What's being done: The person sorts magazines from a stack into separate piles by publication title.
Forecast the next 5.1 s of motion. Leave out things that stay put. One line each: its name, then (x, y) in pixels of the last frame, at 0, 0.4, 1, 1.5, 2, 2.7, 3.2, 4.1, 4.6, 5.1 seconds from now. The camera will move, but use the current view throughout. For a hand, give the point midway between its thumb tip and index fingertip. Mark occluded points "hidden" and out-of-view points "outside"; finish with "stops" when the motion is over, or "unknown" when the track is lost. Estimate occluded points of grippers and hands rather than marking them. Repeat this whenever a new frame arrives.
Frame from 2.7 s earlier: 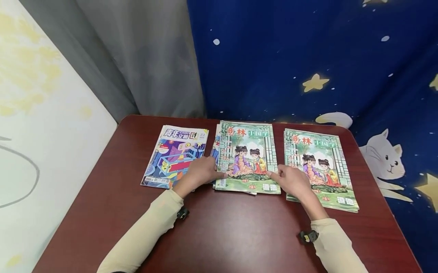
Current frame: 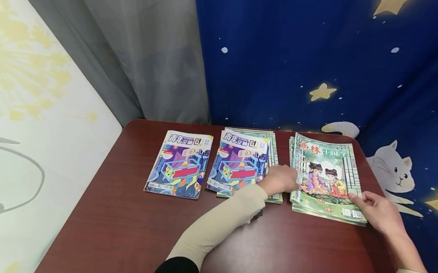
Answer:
purple illustrated magazine: (239, 162) (239, 162) (239, 162) (239, 162) (239, 162) (239, 162) (240, 163) (241, 165) (241, 161) (229, 158)
left hand: (293, 189) (293, 190) (292, 184) (293, 179) (279, 165) (229, 150) (215, 156) (221, 155) (214, 157) (204, 153)
right hand: (355, 201) (355, 203) (352, 203) (328, 189) (290, 179) (269, 178) (259, 179) (259, 181) (257, 179) (245, 175)

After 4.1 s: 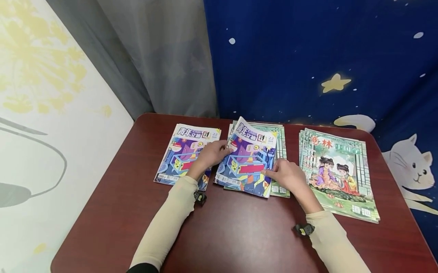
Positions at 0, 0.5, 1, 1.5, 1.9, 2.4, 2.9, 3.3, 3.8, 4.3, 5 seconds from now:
purple illustrated magazine: (247, 159) (248, 155) (235, 151) (204, 150) (189, 150) (188, 154) stops
left hand: (228, 149) (221, 151) (211, 147) (180, 149) (167, 148) (166, 152) (166, 152) (164, 150) (166, 140) (215, 148) (230, 158)
right hand: (266, 175) (264, 173) (252, 169) (222, 165) (207, 160) (206, 165) (204, 167) (205, 165) (227, 153) (268, 152) (279, 159)

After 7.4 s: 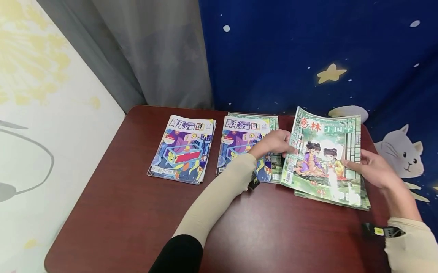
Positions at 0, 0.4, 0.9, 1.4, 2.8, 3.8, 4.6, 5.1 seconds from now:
green magazine with two girls on the cover: (324, 157) (332, 162) stops
left hand: (289, 150) (299, 154) (299, 159) (299, 159) (246, 135) (217, 147) (220, 144) (219, 138)
right hand: (343, 158) (353, 166) (353, 172) unknown

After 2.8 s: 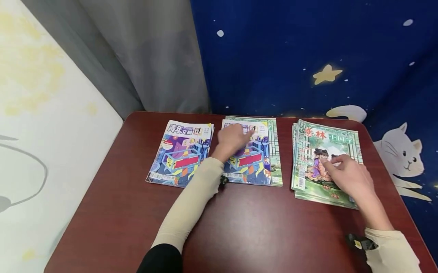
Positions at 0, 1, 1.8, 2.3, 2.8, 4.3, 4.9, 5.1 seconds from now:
purple illustrated magazine: (244, 152) (243, 151) (244, 151) (246, 144) (233, 142) (180, 151) stops
left hand: (244, 138) (216, 151) (218, 147) (217, 142) (205, 137) (155, 148) stops
right hand: (325, 163) (266, 158) (262, 161) (261, 150) (253, 149) (200, 157) stops

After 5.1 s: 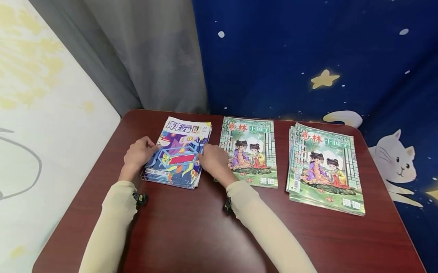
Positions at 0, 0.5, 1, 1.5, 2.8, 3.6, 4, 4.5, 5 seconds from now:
left hand: (151, 148) (155, 142) (177, 140) (208, 145) (216, 156) (215, 156) (216, 155) (222, 146) (216, 141)
right hand: (197, 157) (227, 151) (264, 150) (270, 152) (266, 160) (265, 155) (265, 154) (265, 156) (267, 152)

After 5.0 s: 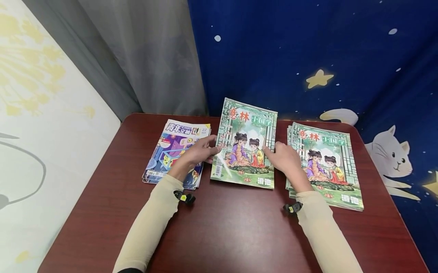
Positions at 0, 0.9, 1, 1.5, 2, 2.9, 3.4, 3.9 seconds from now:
green magazine with two girls on the cover: (246, 143) (272, 152) (278, 152) (301, 160) (317, 165) (325, 166) stops
left hand: (216, 142) (241, 153) (245, 153) (265, 157) (283, 165) (289, 166) (291, 160) (290, 162)
right hand: (266, 151) (300, 153) (306, 153) (328, 161) (347, 168) (353, 172) (353, 171) unknown

